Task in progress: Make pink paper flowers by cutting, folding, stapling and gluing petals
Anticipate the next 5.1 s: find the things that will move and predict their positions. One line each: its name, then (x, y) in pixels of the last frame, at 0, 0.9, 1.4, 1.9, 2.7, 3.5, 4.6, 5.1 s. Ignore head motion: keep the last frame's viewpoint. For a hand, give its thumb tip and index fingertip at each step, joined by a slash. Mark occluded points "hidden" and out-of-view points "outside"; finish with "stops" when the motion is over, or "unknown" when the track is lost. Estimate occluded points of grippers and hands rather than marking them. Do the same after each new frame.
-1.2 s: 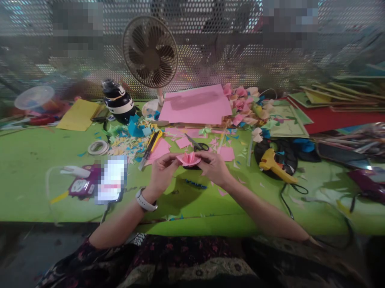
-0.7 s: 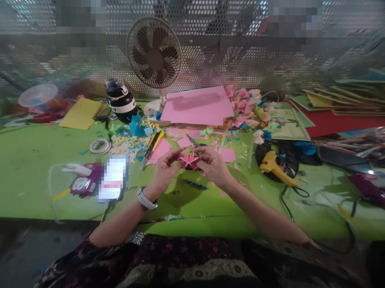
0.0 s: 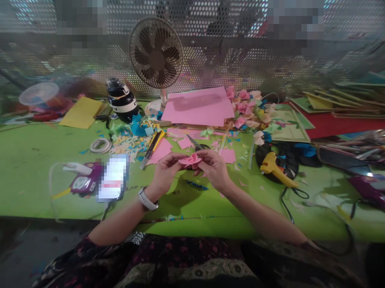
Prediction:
folded pink paper flower: (191, 161) (193, 158) (189, 156) (188, 155) (185, 151) (190, 156) (193, 155) (190, 147)
left hand: (189, 161)/(186, 158) (190, 160)/(185, 160) (189, 160)/(184, 161) (188, 161)/(182, 158) (183, 155)/(177, 159) (184, 157)/(183, 162) (183, 158)/(185, 164) (160, 140)/(166, 146)
right hand: (193, 161)/(193, 158) (192, 159)/(194, 156) (194, 159)/(196, 152) (192, 162)/(192, 154) (190, 164)/(193, 160) (193, 160)/(192, 160) (196, 156)/(193, 160) (193, 147)/(189, 149)

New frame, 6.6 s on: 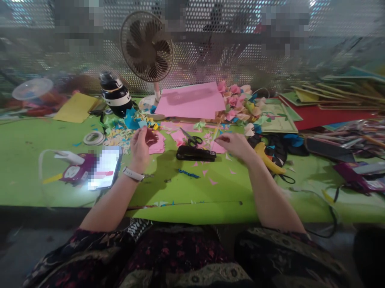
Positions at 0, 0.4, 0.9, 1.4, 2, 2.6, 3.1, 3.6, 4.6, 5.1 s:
black-handled scissors: (191, 138) (191, 138) (191, 138) (191, 138) (191, 138) (191, 138) (191, 138) (187, 138) (195, 125) (179, 141)
small pink paper piece: (176, 135) (176, 135) (176, 135) (176, 135) (176, 135) (176, 135) (176, 131) (171, 124) (171, 132) (163, 130)
left hand: (145, 124)/(150, 132) (109, 112)/(121, 117) (114, 117)/(118, 121) (140, 149)/(140, 146) (140, 148)/(138, 146) (171, 138)/(167, 137) (175, 137)/(169, 135) (176, 129)/(171, 122) (178, 139)/(177, 139) (171, 134)/(169, 134)
right hand: (216, 140)/(216, 144) (213, 142)/(212, 144) (213, 143)/(212, 144) (212, 143)/(211, 144) (212, 143)/(211, 144) (213, 142)/(211, 144) (211, 143)/(208, 144) (194, 144)/(199, 144) (201, 137)/(201, 132) (184, 154)/(193, 152)

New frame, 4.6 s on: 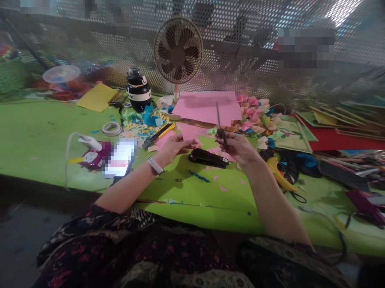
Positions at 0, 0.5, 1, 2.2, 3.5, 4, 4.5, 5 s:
black-handled scissors: (221, 130) (209, 148) (204, 152) stops
left hand: (196, 141)/(194, 140) (192, 135)/(188, 134) (194, 135)/(191, 137) (196, 140)/(194, 143) (194, 137)/(192, 142) (192, 136)/(189, 140) (192, 137)/(188, 144) (194, 139)/(190, 145)
right hand: (218, 142)/(218, 138) (203, 157)/(209, 155) (198, 160)/(206, 158) stops

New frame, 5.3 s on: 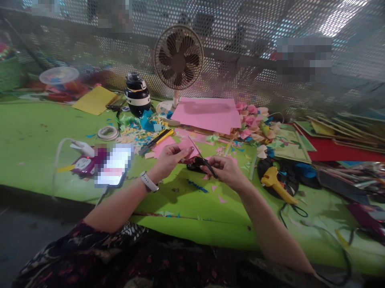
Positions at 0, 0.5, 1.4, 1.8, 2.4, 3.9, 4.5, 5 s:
black-handled scissors: (204, 159) (201, 161) (216, 150) (208, 149) hidden hidden (209, 151) (209, 151)
small pink paper piece: (188, 149) (188, 152) (175, 153) (170, 152) (178, 153) (181, 158) (178, 155) (166, 149)
thin pink paper strip: hidden hidden (182, 144) (183, 145) (186, 146) hidden (181, 140) (186, 136)
blue quilling needle tool: (198, 186) (198, 186) (198, 186) (198, 186) (198, 186) (198, 186) (198, 186) (207, 173)
left hand: (194, 149)/(190, 155) (187, 148)/(189, 138) (181, 141)/(180, 137) (181, 141)/(178, 137) (183, 142)/(180, 140) (190, 156)/(189, 157) (183, 141)/(182, 144) (185, 142)/(186, 143)
right hand: (199, 171)/(206, 169) (195, 171)/(205, 172) (209, 151)/(219, 155) (211, 152)/(217, 156) (186, 150)/(189, 154) (198, 151)/(197, 153) (197, 168)/(201, 167) (208, 176)/(206, 175)

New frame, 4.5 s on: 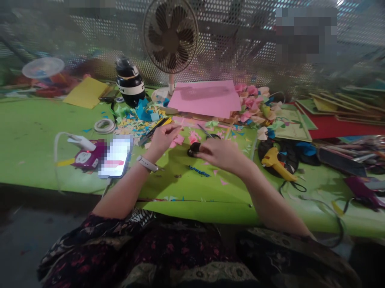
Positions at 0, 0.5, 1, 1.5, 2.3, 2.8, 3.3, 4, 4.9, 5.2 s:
small pink paper piece: (177, 140) (168, 135) stops
thin pink paper strip: (180, 127) (184, 122) (192, 130) (193, 130) (195, 130) (197, 130) (203, 136) (206, 140) (206, 140) (201, 138)
blue quilling needle tool: (199, 171) (207, 157) (206, 146) (206, 146) (208, 146) (209, 147) (207, 153) (205, 152) (206, 153) hidden
left hand: (182, 127)/(181, 131) (184, 128)/(185, 130) (191, 137)/(194, 138) (192, 139)/(194, 139) (193, 140)/(195, 139) (194, 138)/(195, 140) (201, 143)/(198, 150) (201, 147)/(201, 150) (199, 149)/(200, 149) (197, 145)/(197, 145)
right hand: (198, 153)/(202, 153) (209, 161)/(207, 160) (206, 148)/(204, 147) (207, 149)/(204, 148) (207, 149)/(205, 148) (207, 150)/(205, 148) (200, 146)/(195, 141) (200, 143)/(203, 155) (201, 141)/(207, 156) (204, 142)/(200, 143)

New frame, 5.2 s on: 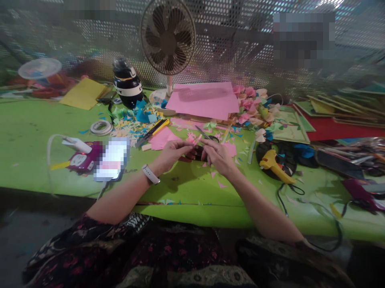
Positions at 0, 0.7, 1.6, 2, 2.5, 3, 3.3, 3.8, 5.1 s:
thin pink paper strip: (199, 140) (198, 143) (199, 142) (199, 141) (201, 139) (208, 159) (209, 160) (210, 139) (205, 129)
left hand: (194, 147)/(195, 148) (194, 146)/(194, 143) (196, 146)/(194, 146) (196, 146)/(195, 146) (196, 147)/(194, 146) (196, 151)/(194, 149) (198, 151)/(194, 150) (198, 150)/(195, 150) (193, 142)/(189, 142)
right hand: (201, 144)/(197, 145) (199, 148)/(197, 148) (197, 150)/(196, 151) (197, 149)/(198, 151) (197, 149)/(200, 151) (200, 150)/(201, 152) (200, 151)/(201, 153) (198, 153)/(201, 155) (197, 149)/(198, 149)

